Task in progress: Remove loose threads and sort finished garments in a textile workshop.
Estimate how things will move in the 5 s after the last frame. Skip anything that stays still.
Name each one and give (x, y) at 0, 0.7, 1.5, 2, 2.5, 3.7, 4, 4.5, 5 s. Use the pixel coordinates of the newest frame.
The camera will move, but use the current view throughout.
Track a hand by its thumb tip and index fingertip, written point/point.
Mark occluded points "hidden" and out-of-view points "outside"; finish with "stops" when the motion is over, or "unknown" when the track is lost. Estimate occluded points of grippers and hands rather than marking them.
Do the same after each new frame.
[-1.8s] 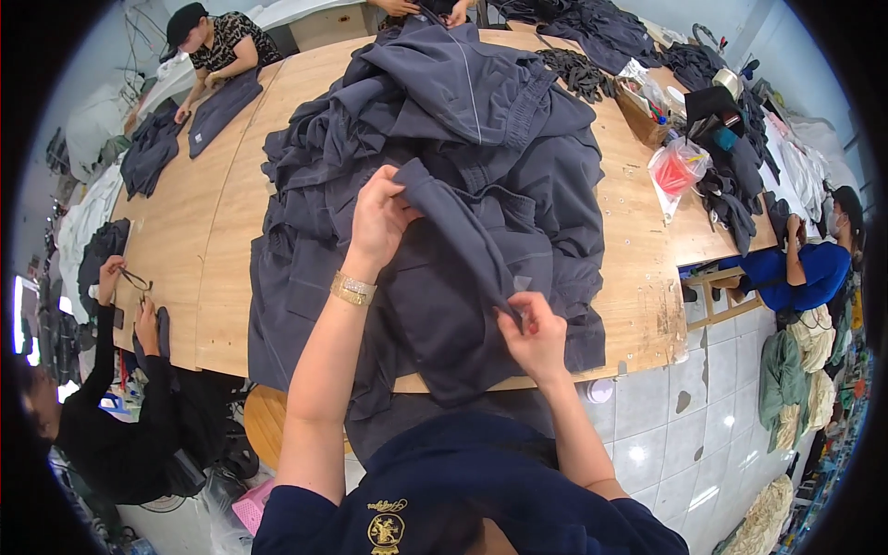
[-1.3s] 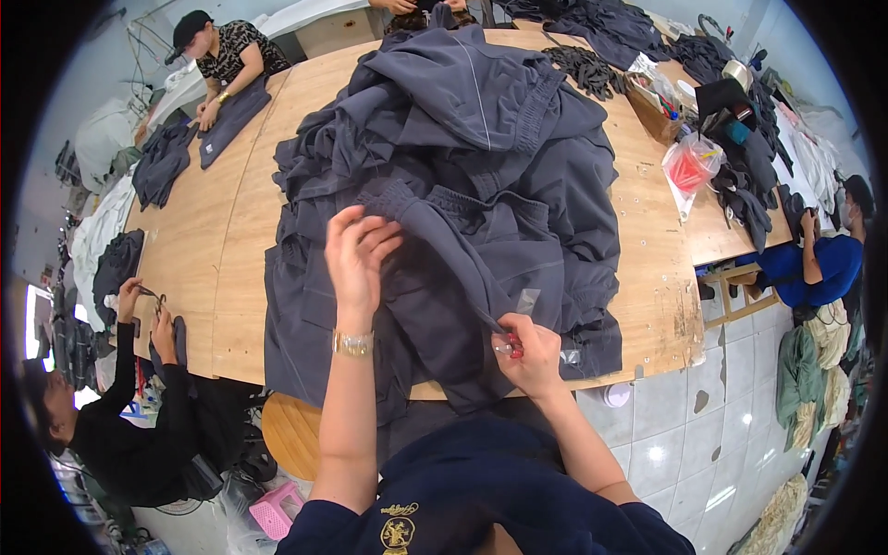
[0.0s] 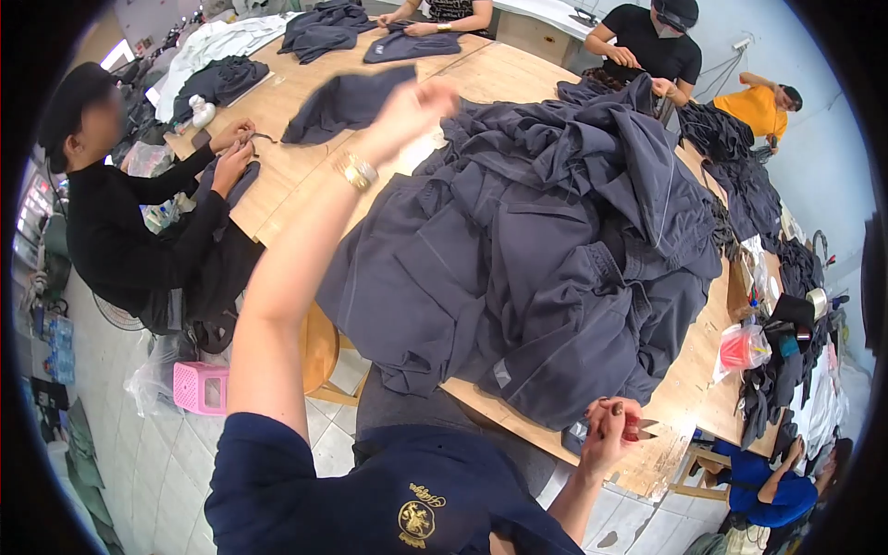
dark gray shorts with light piping: (617, 180) (626, 188) (479, 261) (523, 325) (498, 332) (490, 357) stops
red-handled thread snips: (635, 429) (600, 418) (563, 365) (657, 369) (615, 379) (610, 409) (566, 394) (596, 426) (565, 428)
left hand: (456, 104)/(457, 98) (639, 241)/(653, 226) (354, 293)/(352, 289) (510, 219)/(503, 183) (517, 300)/(512, 285) (545, 349)/(559, 358) (545, 362)/(556, 370) (537, 349)/(552, 358) (546, 347)/(557, 349)
right hand: (618, 404)/(608, 405) (580, 392)/(571, 394) (542, 354)/(546, 351) (655, 348)/(653, 341) (592, 353)/(592, 349) (602, 396)/(588, 410) (553, 384)/(559, 389) (566, 420)/(566, 428) (542, 425)/(546, 434)

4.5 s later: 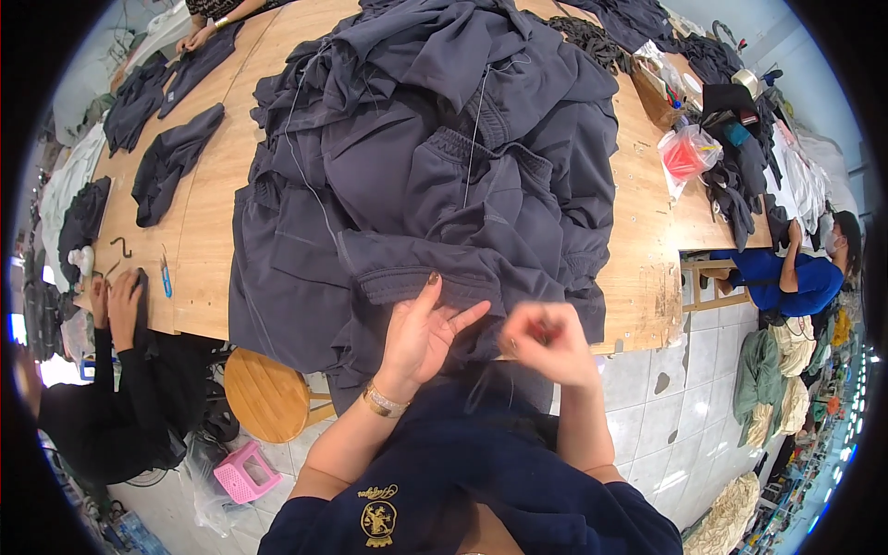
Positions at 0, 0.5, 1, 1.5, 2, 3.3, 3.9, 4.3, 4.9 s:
red-handled thread snips: (541, 330) (511, 345) (505, 288) (499, 299) (499, 298) (491, 303) (486, 312) (499, 298) (491, 298)
left hand: (435, 276)/(458, 277) (445, 269)/(460, 262) (434, 266)/(460, 260) (436, 271)/(460, 266) (437, 272)/(461, 267) (439, 269)/(455, 258) (454, 278)/(464, 271) (443, 265)/(457, 258) (439, 266)/(460, 263)
right hand: (500, 342)/(507, 348) (483, 355)/(493, 362) (488, 305)/(513, 298) (487, 310)/(514, 305) (486, 308)/(514, 304) (482, 317)/(504, 305) (466, 318)/(476, 309) (485, 310)/(506, 297) (479, 310)/(502, 304)

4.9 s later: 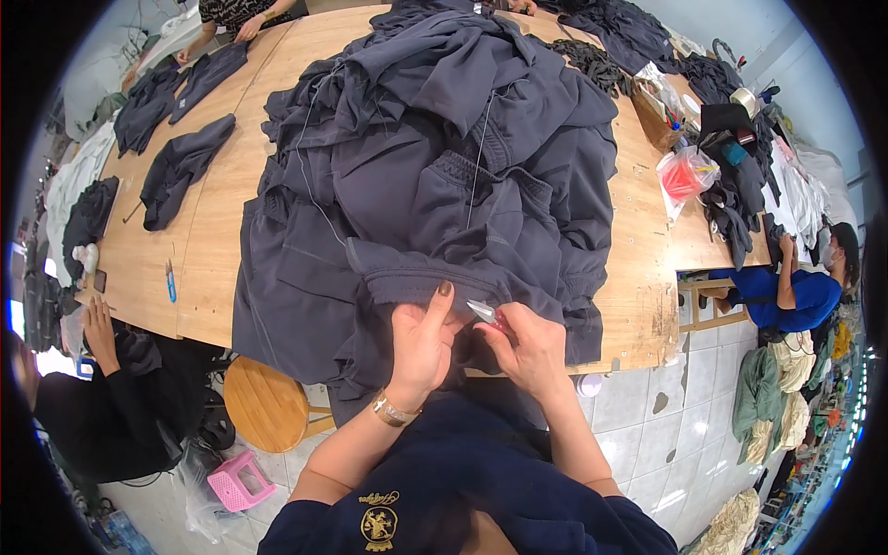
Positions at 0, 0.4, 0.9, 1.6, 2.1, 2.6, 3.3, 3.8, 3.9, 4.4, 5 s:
red-handled thread snips: (491, 316) (491, 313) (497, 318) (568, 300) (513, 308) (501, 314) (498, 318) (502, 316) (485, 320) (527, 301) (510, 309)
left hand: (442, 285)/(462, 282) (442, 285)/(463, 282) (443, 284)/(463, 283) (451, 292)/(452, 278) (443, 288)/(452, 271) (443, 292)/(447, 271) (445, 293)/(453, 276) (462, 298)/(471, 284) (461, 302)/(467, 288) (449, 291)/(469, 283) (451, 291)/(471, 287)
right hand: (479, 328)/(501, 323) (478, 325)/(501, 319) (469, 332)/(492, 319) (535, 299)/(540, 306) (500, 319)/(521, 316) (486, 326)/(516, 325) (481, 330)/(515, 333) (504, 303)/(509, 280) (500, 313)/(497, 288) (516, 306)/(526, 303) (495, 318)/(517, 317)

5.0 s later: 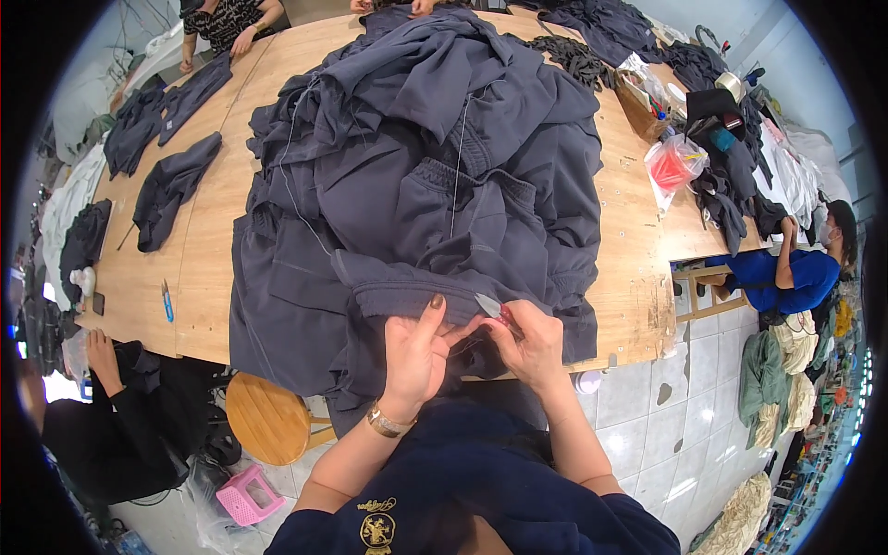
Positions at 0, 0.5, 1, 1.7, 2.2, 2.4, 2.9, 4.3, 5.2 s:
dark gray shorts with light piping: (420, 311) (420, 311) (422, 313) (436, 327) (377, 363) (396, 335) (374, 336) (384, 318) (381, 317)
red-handled thread snips: (498, 312) (496, 309) (500, 324) (515, 289) (500, 313) (450, 280) (486, 276) (419, 280) (423, 343)
left hand: (436, 297)/(456, 292) (437, 301)/(454, 293) (433, 311)/(447, 300) (429, 294)/(439, 283) (305, 310)/(318, 293) (344, 279)/(366, 276) (294, 287)/(323, 273) (361, 299)/(359, 283) (371, 306)/(366, 299)
right hand: (484, 321)/(506, 319) (478, 318)/(505, 315) (475, 320)/(505, 308) (483, 331)/(505, 310) (467, 371)/(487, 340) (441, 306)/(456, 291) (453, 327)/(470, 300) (397, 300)/(421, 283) (392, 353)/(406, 328)

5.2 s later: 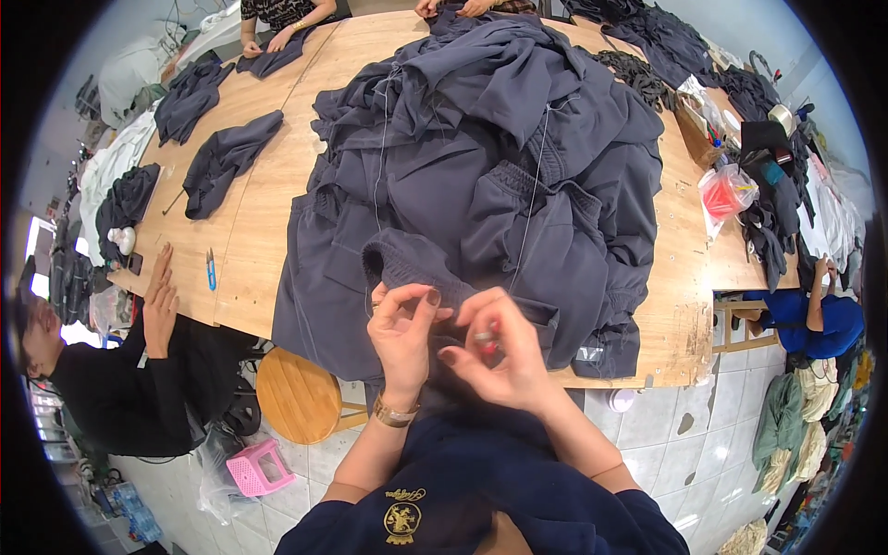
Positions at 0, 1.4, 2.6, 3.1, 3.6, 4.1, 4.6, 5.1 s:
red-handled thread snips: (486, 341) (478, 294) (468, 333) (483, 308) (464, 306) (468, 305) (464, 304) (470, 310)
left hand: (435, 299)/(431, 291) (414, 300)/(414, 291) (454, 317)/(444, 291) (425, 301)/(424, 292) (426, 304)/(425, 298) (416, 299)/(413, 277) (419, 306)/(420, 280) (422, 322)/(436, 276)
right hand: (454, 348)/(472, 325) (463, 309)/(485, 302) (459, 326)/(456, 308) (469, 321)/(493, 311) (459, 320)/(482, 315) (464, 319)/(485, 312) (461, 319)/(483, 310) (451, 320)/(469, 318)

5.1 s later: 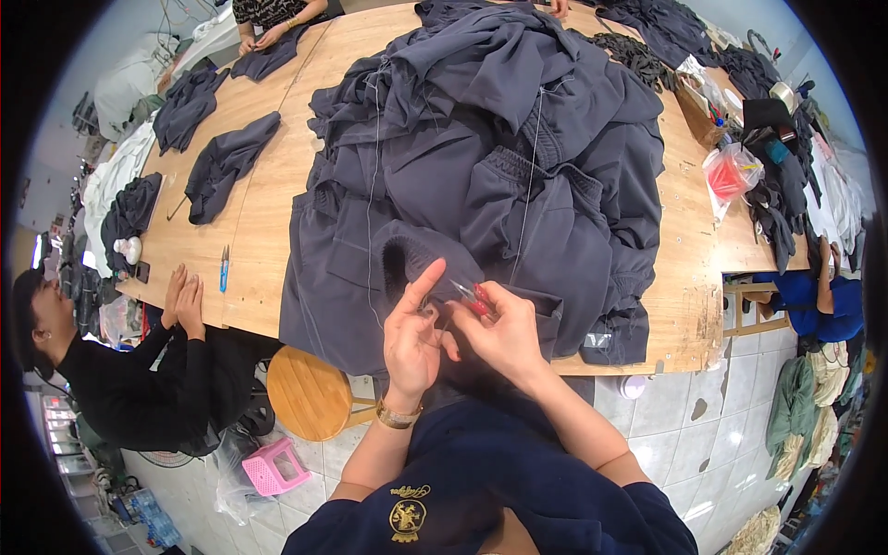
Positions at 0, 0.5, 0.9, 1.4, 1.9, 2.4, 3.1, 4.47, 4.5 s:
red-handled thread snips: (473, 298) (489, 312) (497, 299) (472, 316) stops
left hand: (425, 313)/(437, 266) (457, 313)/(454, 293) (433, 315)/(431, 307) (448, 336)/(441, 329) (453, 345)/(445, 337) (456, 348)/(450, 339) (410, 314)/(406, 304) (402, 304)/(400, 292) (402, 304)/(401, 292)
right hand: (454, 309)/(472, 307) (461, 326)/(468, 327) (487, 315)/(502, 311) (467, 330)/(497, 323) (473, 334)/(501, 323) (474, 329)/(500, 319) (469, 329)/(499, 321) (466, 330)/(492, 323) (465, 330)/(492, 323)

